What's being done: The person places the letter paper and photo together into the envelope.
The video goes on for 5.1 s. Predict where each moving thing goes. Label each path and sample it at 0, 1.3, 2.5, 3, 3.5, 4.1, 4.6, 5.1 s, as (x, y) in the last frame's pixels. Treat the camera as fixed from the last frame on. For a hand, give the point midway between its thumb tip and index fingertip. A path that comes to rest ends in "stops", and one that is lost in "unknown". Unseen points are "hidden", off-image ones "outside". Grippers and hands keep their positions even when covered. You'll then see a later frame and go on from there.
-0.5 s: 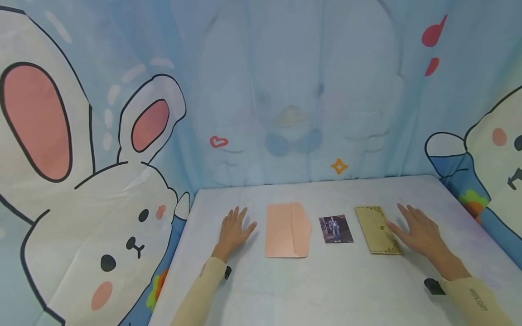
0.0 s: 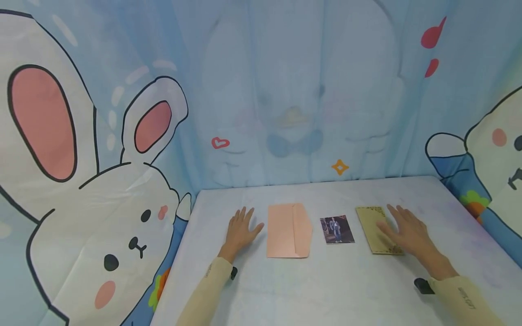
left hand: (272, 214) (290, 217) (305, 221) (308, 223) (310, 225) (308, 225) (306, 233) (305, 233)
right hand: (394, 212) (359, 217) (320, 224) (316, 230) stops

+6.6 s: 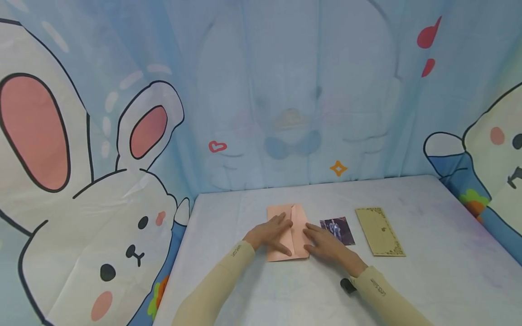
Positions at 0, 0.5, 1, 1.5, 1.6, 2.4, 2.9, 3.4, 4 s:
right hand: (318, 235) (320, 233) (329, 229) (347, 225) (349, 226) (356, 225) (363, 223) (360, 221) (357, 219)

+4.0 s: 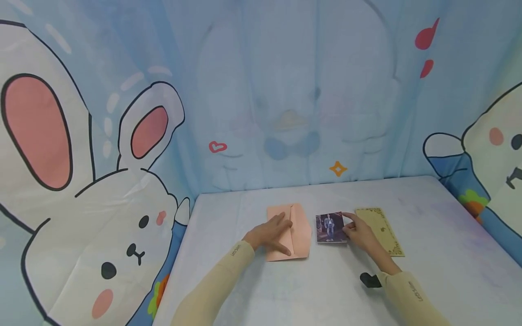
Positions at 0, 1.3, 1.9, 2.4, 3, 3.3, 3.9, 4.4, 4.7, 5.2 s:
dark purple photo: (331, 227) (317, 227) (310, 231) (304, 231) (300, 231) (298, 232) (296, 233) (294, 233) stops
right hand: (356, 219) (341, 217) (334, 221) (328, 221) (323, 221) (321, 223) (316, 225) (311, 225) (308, 226) (306, 226)

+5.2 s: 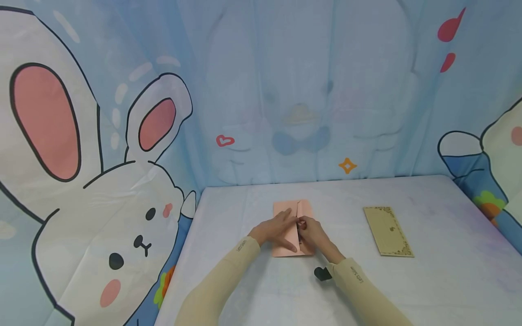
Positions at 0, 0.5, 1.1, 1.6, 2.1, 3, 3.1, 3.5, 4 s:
right hand: (312, 223) (313, 224) (328, 224) (347, 225) (372, 221) (395, 223) (397, 223) (399, 225) (413, 225)

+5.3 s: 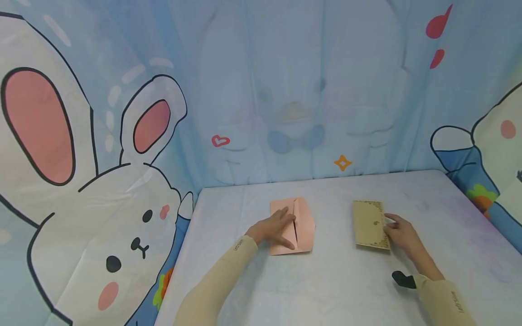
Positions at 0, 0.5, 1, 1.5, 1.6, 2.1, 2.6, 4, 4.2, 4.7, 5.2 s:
tan decorated letter paper: (371, 225) (363, 226) (356, 224) (348, 224) (347, 224) (336, 225) (326, 224) (310, 223) (310, 224) stops
right hand: (397, 219) (389, 219) (382, 219) (373, 217) (371, 217) (362, 218) (351, 217) (335, 214) (334, 216) stops

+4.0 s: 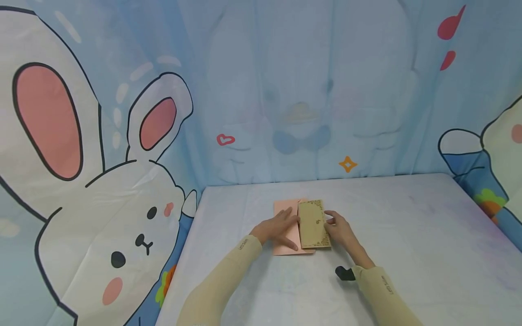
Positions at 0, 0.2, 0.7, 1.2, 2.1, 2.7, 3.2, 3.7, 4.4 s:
tan decorated letter paper: (314, 224) (313, 225) (312, 227) (312, 228) (308, 227) (306, 227) stops
right hand: (339, 216) (338, 217) (337, 221) (337, 221) (331, 220) (326, 221) (322, 220) (319, 221) (316, 221)

